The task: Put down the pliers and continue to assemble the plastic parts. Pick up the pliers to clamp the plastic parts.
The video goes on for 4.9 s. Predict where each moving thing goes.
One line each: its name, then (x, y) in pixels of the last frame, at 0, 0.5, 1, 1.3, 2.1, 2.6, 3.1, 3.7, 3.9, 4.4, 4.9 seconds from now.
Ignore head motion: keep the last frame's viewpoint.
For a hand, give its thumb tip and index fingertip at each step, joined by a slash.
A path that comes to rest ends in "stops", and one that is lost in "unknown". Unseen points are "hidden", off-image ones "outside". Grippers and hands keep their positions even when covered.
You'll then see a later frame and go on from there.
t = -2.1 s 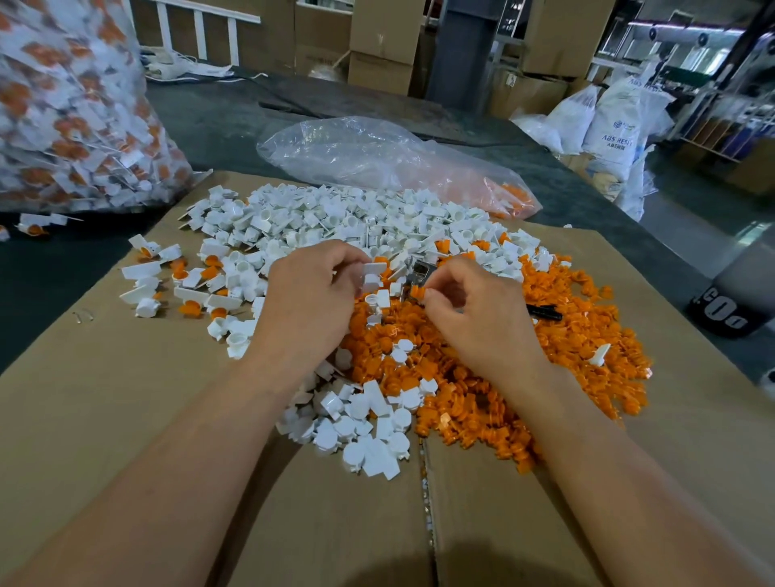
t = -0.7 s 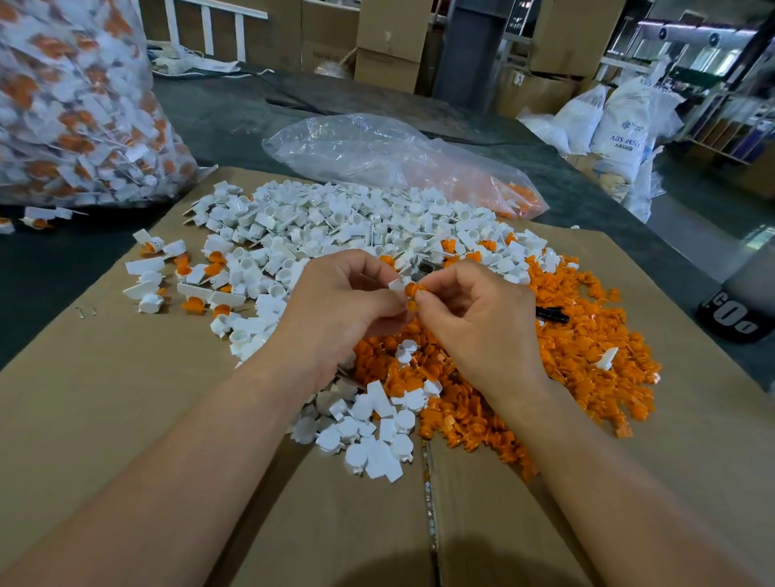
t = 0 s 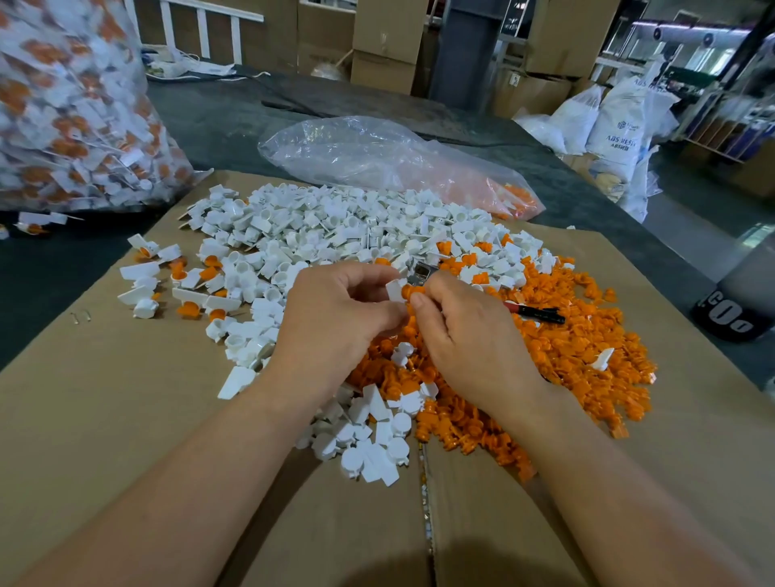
metal pliers with wrapped red and black handles: (472, 297) (472, 297) (472, 297) (472, 297) (472, 297) (472, 297) (472, 297) (472, 297) (472, 297) (472, 297) (451, 298)
left hand: (408, 309)/(406, 270) (410, 305)/(417, 274) (403, 303)/(426, 279) (395, 301)/(414, 287) (401, 311)/(398, 293) (398, 306)/(387, 279) (402, 312)/(391, 279) (405, 320)/(405, 290) (403, 319)/(403, 290) (403, 312)/(398, 276) (400, 304)/(395, 270)
right hand: (410, 289)/(426, 314) (409, 302)/(421, 328) (404, 302)/(424, 327) (401, 301)/(395, 270) (402, 318)/(414, 252) (405, 317)/(410, 259) (405, 310)/(407, 259) (406, 316)/(400, 282) (404, 316)/(399, 282) (460, 328)/(488, 273) (471, 323)/(484, 279)

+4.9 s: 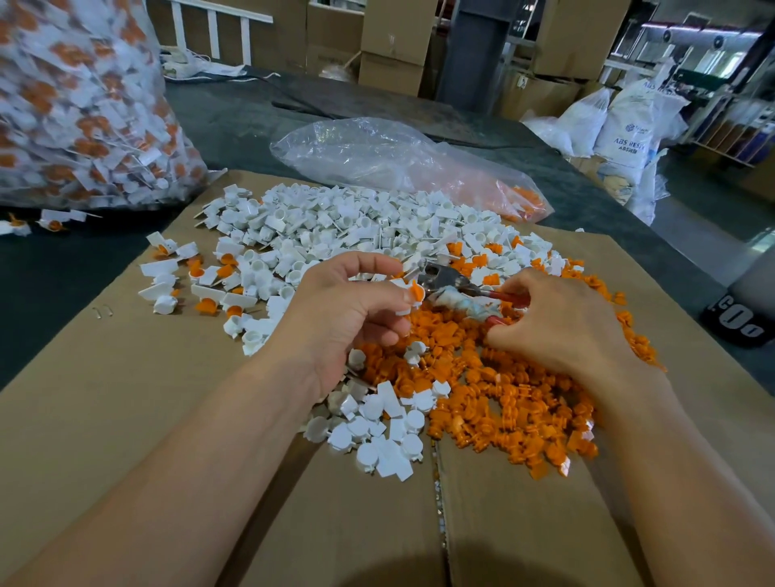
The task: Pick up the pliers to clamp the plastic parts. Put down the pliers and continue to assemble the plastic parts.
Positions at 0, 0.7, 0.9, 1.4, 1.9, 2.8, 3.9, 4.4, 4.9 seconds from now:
metal pliers with wrapped red and black handles: (470, 297) (470, 271) (457, 281) (449, 286) (447, 289) (439, 293) (469, 293) stops
white plastic part: (403, 287) (381, 265) (381, 262) (383, 261) (382, 265) (374, 270) hidden hidden hidden
orange plastic cap: (417, 292) (396, 263) (395, 261) (397, 260) (396, 266) (386, 271) hidden hidden hidden
left hand: (414, 303)/(410, 269) (397, 272)/(398, 246) (397, 269)/(396, 242) (402, 267)/(393, 251) (396, 273)/(394, 264) (387, 279)/(385, 268) (205, 239)/(217, 228) (321, 290)/(338, 264) (331, 256)/(343, 257)
right hand: (482, 323)/(495, 280) (475, 301)/(484, 260) (457, 311)/(470, 262) (446, 314)/(459, 286) (447, 319)/(458, 313) (444, 322)/(451, 319) (452, 322)/(489, 272) (451, 325)/(486, 280) (455, 304)/(485, 275)

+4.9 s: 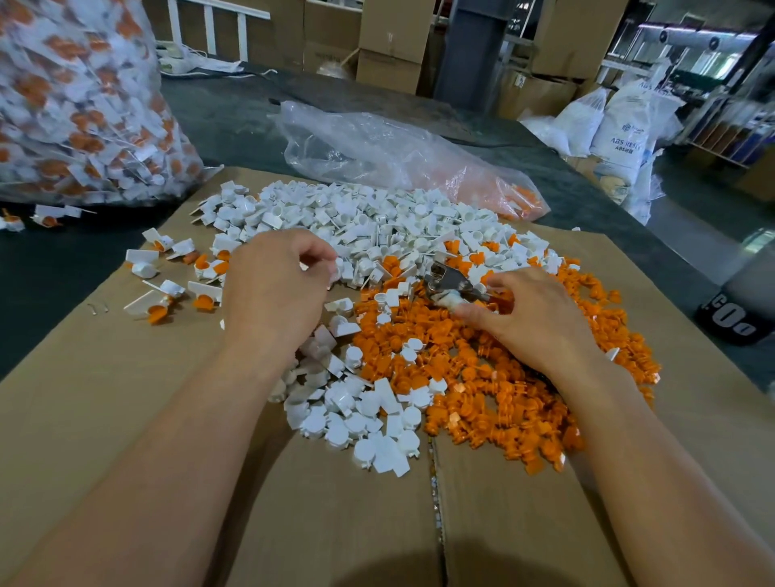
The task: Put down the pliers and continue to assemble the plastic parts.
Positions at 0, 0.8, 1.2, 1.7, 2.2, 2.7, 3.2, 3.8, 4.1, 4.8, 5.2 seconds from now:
metal pliers with wrapped red and black handles: (465, 292) (480, 300) stops
white plastic part: (331, 269) (363, 275) (365, 274) (393, 281) (410, 290) (413, 277) (421, 294) (407, 275) (404, 279) (408, 284) (409, 286)
orange plastic cap: hidden hidden hidden (419, 286) (422, 298) (425, 286) (431, 298) (424, 287) (420, 290) (422, 295) (422, 297)
left hand: (328, 253)/(340, 254) (381, 286)/(373, 263) (375, 275)/(369, 268) (394, 295)/(391, 291) (412, 285)/(424, 290) (422, 279)/(433, 270) (435, 292)/(446, 284) (415, 289)/(419, 282) (413, 298)/(411, 292) (414, 304)/(410, 298) (416, 305)/(414, 298)
right hand: (452, 301)/(482, 273) (413, 307)/(413, 295) (425, 292)/(416, 289) (420, 291)/(424, 291) (419, 305)/(430, 316) (425, 286)/(424, 302) (429, 295)/(440, 324) (416, 296)/(414, 259) (417, 308)/(417, 257) (414, 305)/(416, 268) (417, 302)/(414, 267)

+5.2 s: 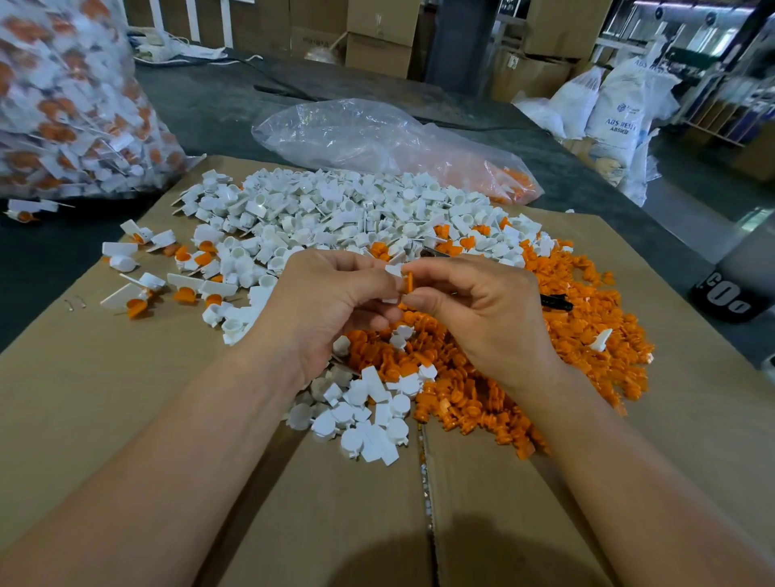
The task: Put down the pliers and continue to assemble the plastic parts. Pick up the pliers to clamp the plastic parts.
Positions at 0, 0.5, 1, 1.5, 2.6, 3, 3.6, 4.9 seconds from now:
metal pliers with wrapped red and black handles: (467, 288) (467, 288) (467, 288) (489, 224) (428, 260) (422, 262) (418, 262) (450, 286)
white plastic part: (395, 271) (394, 269) (381, 261) (370, 251) (364, 238) (358, 243) (354, 239) hidden
orange plastic cap: (408, 282) (408, 280) (396, 268) (387, 256) (378, 238) (373, 242) (367, 238) hidden
left hand: (403, 290)/(400, 284) (402, 286)/(395, 284) (394, 277)/(389, 271) (384, 261)/(380, 261) (378, 241)/(376, 241) (372, 245)/(373, 244) (369, 247)/(367, 244) (348, 274)/(351, 275)
right hand: (403, 287)/(399, 252) (400, 288)/(408, 234) (455, 320)/(478, 259) (503, 266)/(503, 228) (430, 298)/(449, 288) (430, 298)/(444, 295) (426, 299)/(444, 294) (435, 315)/(469, 263)

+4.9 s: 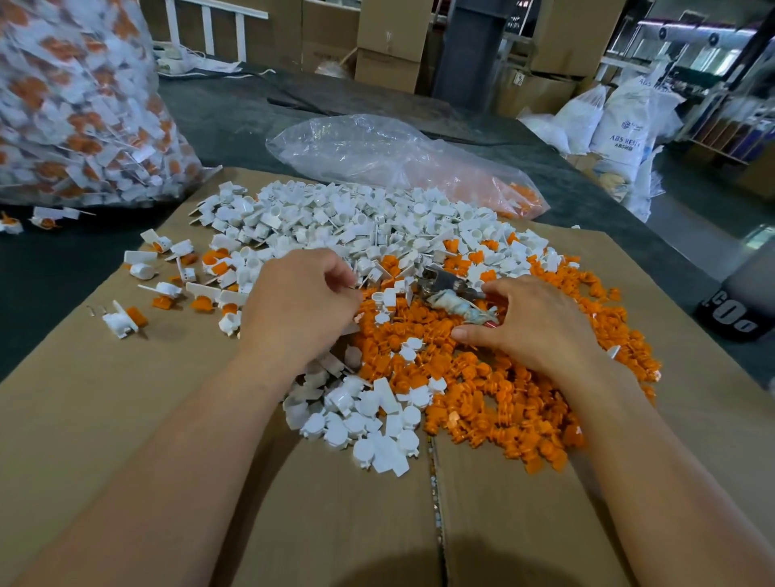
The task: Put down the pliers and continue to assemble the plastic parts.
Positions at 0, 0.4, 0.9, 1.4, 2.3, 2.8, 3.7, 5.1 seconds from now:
white plastic part: hidden hidden (348, 304) (380, 295) (404, 305) (418, 297) (408, 287) (408, 296)
orange plastic cap: hidden hidden hidden hidden (440, 294) (432, 297) (423, 298) (421, 307)
left hand: (360, 286)/(364, 288) (352, 334)/(364, 301) (346, 306)/(350, 287) (388, 313)/(393, 279) (404, 324)/(443, 286) (438, 320)/(439, 283) (416, 300)/(451, 287) (416, 319)/(412, 314)
right hand: (444, 328)/(477, 277) (443, 329)/(476, 278) (443, 327)/(475, 275) (428, 323)/(428, 299) (432, 298)/(414, 265) (429, 295)/(428, 292) (417, 306)/(416, 267) (411, 318)/(413, 273)

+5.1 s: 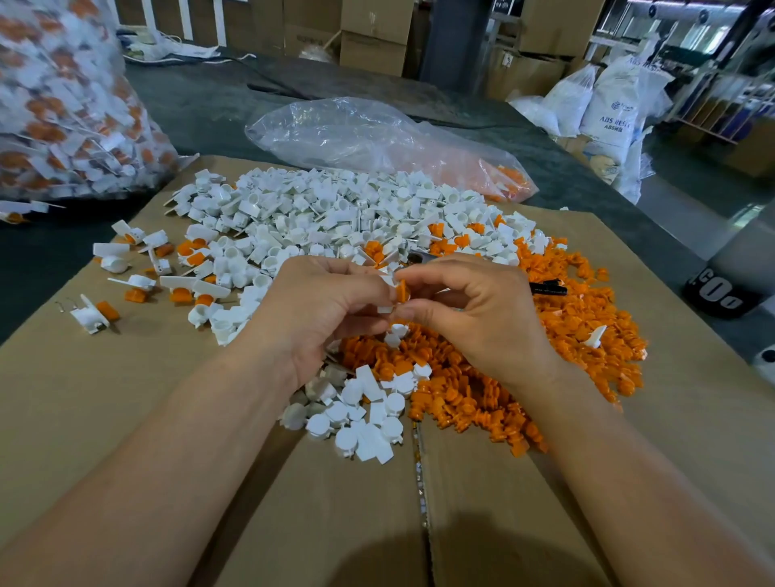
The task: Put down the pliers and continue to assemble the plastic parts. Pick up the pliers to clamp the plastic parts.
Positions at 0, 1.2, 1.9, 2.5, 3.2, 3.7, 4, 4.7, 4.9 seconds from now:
metal pliers with wrapped red and black handles: (453, 280) (453, 280) (454, 278) (441, 243) (428, 255) (421, 261) (418, 261) (444, 280) (444, 282)
white plastic part: (389, 281) (386, 274) (375, 264) (356, 229) (352, 230) (347, 240) (344, 237) hidden hidden
orange plastic cap: (402, 292) (400, 285) (388, 267) (373, 226) (366, 228) (361, 236) (359, 234) (179, 210) hidden
left hand: (399, 304)/(393, 300) (395, 298)/(390, 295) (391, 275)/(378, 268) (374, 236)/(362, 232) (372, 235)/(363, 234) (362, 247)/(359, 243) (361, 244)/(356, 240) (203, 209)/(214, 218) (159, 222)/(180, 228)
right hand: (393, 304)/(393, 256) (415, 292)/(414, 243) (471, 309)/(480, 246) (453, 281)/(458, 232) (427, 292)/(440, 282) (430, 295)/(438, 290) (429, 299)/(440, 284) (433, 311)/(465, 255) (434, 312)/(465, 261)

